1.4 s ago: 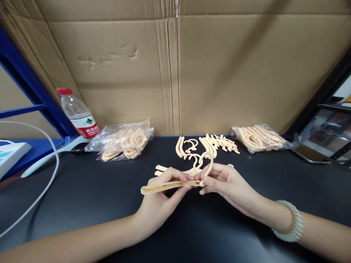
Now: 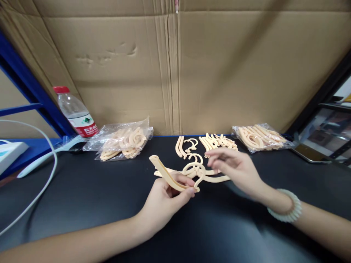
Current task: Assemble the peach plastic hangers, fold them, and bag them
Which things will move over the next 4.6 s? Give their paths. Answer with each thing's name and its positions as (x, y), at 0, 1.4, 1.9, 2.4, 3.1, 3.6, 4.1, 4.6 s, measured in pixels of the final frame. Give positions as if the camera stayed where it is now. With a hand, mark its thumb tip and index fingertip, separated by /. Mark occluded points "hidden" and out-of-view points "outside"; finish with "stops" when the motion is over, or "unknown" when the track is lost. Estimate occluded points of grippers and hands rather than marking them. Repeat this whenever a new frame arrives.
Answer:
peach plastic hanger arm: (171, 180) (163, 178) (160, 182) (163, 181) (163, 182) (161, 179) (174, 170) (178, 192)
peach plastic hanger hook: (197, 171) (196, 164) (193, 173) (192, 176) (192, 179) (188, 165) (201, 154) (205, 179)
peach plastic hanger arm: (205, 144) (212, 143) (211, 160) (211, 163) (213, 165) (211, 164) (222, 172) (224, 192)
left hand: (197, 189)/(194, 189) (194, 184)/(190, 184) (195, 190)/(194, 190) (197, 194)/(196, 191) (197, 196)/(197, 194) (194, 185)/(188, 183) (179, 171)/(172, 165) (171, 181)/(169, 173)
right hand: (209, 164)/(205, 158) (212, 161)/(210, 147) (200, 179)/(196, 172) (200, 182)/(195, 178) (200, 184)/(197, 180) (199, 185)/(198, 179) (229, 177)/(230, 170) (228, 194)/(231, 185)

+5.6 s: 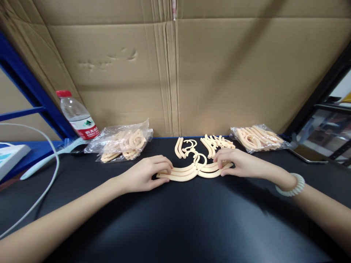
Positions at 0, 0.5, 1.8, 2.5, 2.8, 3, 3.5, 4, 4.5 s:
peach plastic hanger arm: (177, 148) (177, 148) (165, 142) (157, 149) (164, 166) (169, 167) (165, 174) (165, 184) (169, 185)
peach plastic hanger hook: (191, 142) (191, 142) (198, 137) (191, 134) (199, 138) (208, 155) (204, 158) (199, 162) (200, 166)
left hand: (167, 178)/(173, 177) (174, 150)/(173, 147) (172, 140)/(171, 139) (164, 144)/(162, 146) (183, 167)/(172, 160) (187, 174)/(172, 163) (185, 178)/(174, 174) (186, 184)/(180, 184) (186, 187)/(181, 185)
right hand: (219, 174)/(223, 173) (202, 148)/(198, 148) (189, 134)/(191, 133) (187, 127)/(187, 130) (201, 153)/(204, 148) (203, 157)/(204, 154) (195, 172)/(196, 172) (194, 180)/(194, 178) (191, 184)/(196, 182)

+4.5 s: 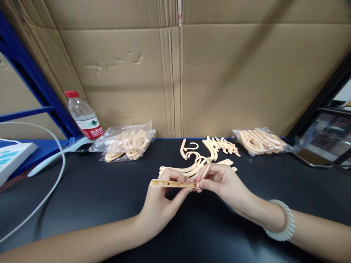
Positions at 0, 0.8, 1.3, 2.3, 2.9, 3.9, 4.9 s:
peach plastic hanger arm: (174, 185) (175, 172) (172, 172) (170, 172) (166, 171) (168, 174) (170, 169)
peach plastic hanger hook: (205, 167) (191, 168) (189, 166) (185, 166) (184, 163) (188, 174) (200, 166)
peach plastic hanger arm: (210, 148) (210, 148) (204, 147) (187, 144) (201, 157) (200, 162) (217, 170)
left hand: (189, 187)/(184, 185) (196, 186)/(192, 183) (196, 182)/(191, 183) (195, 182)/(190, 184) (193, 179)/(190, 181) (195, 185)/(193, 187) (183, 169)/(176, 170)
right hand: (194, 185)/(199, 183) (193, 183)/(192, 181) (211, 154)/(208, 157) (205, 155)/(200, 156) (196, 178)/(194, 175) (194, 186)/(192, 179) (223, 171)/(222, 165)

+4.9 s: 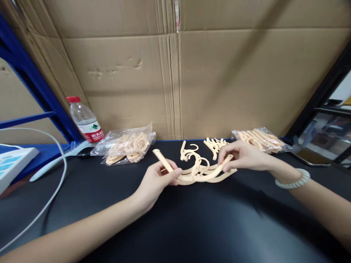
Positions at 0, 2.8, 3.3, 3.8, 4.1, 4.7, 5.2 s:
peach plastic hanger arm: (171, 170) (178, 186) stops
peach plastic hanger arm: (217, 171) (220, 183) stops
peach plastic hanger arm: (183, 150) (183, 150) (183, 150) (183, 150) (183, 150) (178, 152) (176, 158)
peach plastic hanger hook: (193, 148) (193, 148) (193, 148) (193, 148) (192, 147) (196, 134) (205, 146)
right hand: (222, 171)/(222, 166) (226, 148)/(228, 154) (220, 152)/(223, 156) (214, 137)/(213, 140) (191, 145)/(191, 143) (195, 135)/(196, 137) (210, 151)/(209, 148)

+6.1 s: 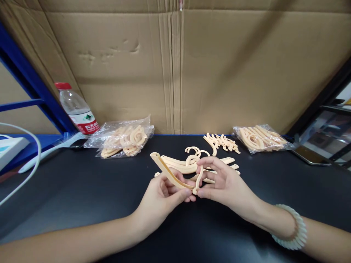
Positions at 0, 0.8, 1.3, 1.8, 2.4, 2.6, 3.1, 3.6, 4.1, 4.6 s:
peach plastic hanger arm: (170, 176) (163, 185) (164, 187) (164, 193) (169, 178) (166, 177) stops
peach plastic hanger hook: (199, 178) (208, 174) (204, 171) (207, 178) (197, 168) (193, 166) (189, 165) (187, 170) stops
peach plastic hanger arm: (212, 145) (212, 145) (212, 145) (212, 145) (212, 145) (212, 145) (209, 142) (205, 161) (199, 164) (199, 167)
left hand: (195, 189)/(184, 182) (191, 191)/(184, 191) (191, 192)/(184, 192) (194, 196)/(184, 198) (199, 189)/(196, 190) (197, 187)/(192, 189) (196, 185)/(191, 187) (196, 189)/(190, 189) stops
right hand: (197, 196)/(198, 166) (196, 190)/(199, 184) (195, 193)/(194, 189) (192, 195)/(198, 196) (194, 182)/(195, 185) (215, 151)/(210, 146) (211, 149)/(207, 154) (215, 153)/(207, 151) (209, 163)/(206, 163) (207, 159)/(215, 169)

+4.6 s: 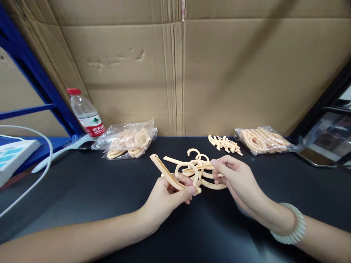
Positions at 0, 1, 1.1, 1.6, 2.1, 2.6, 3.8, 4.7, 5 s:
peach plastic hanger arm: (170, 178) (169, 177) (168, 177) (170, 181) (167, 176) (185, 184) (186, 187) (172, 163) hidden
peach plastic hanger hook: (190, 169) (188, 169) (188, 169) (192, 179) (186, 168) (227, 173) hidden hidden hidden
peach plastic hanger arm: (202, 168) (203, 155) (209, 160) (207, 167) (212, 167) (244, 184) (222, 195) (199, 165) hidden
assembled peach plastic hanger: (198, 161) (198, 161) (198, 161) (198, 161) (198, 161) (198, 161) (198, 161) (186, 147) (187, 143)
assembled peach plastic hanger: (201, 165) (201, 165) (201, 165) (201, 165) (201, 165) (201, 165) (201, 165) (187, 152) (187, 148)
left hand: (199, 189)/(193, 189) (198, 187)/(193, 188) (198, 186)/(193, 188) (200, 197)/(196, 197) (197, 186)/(190, 188) (184, 182)/(179, 179) (187, 190)/(184, 192) (179, 164)/(177, 150) (183, 157)/(181, 145)
right hand: (209, 159)/(217, 169) (204, 175)/(201, 170) (203, 177)/(202, 174) (199, 190)/(197, 183) (197, 190)/(198, 184) (245, 190)/(243, 184) (226, 198)/(231, 196) (191, 164)/(193, 148) (194, 159)/(195, 144)

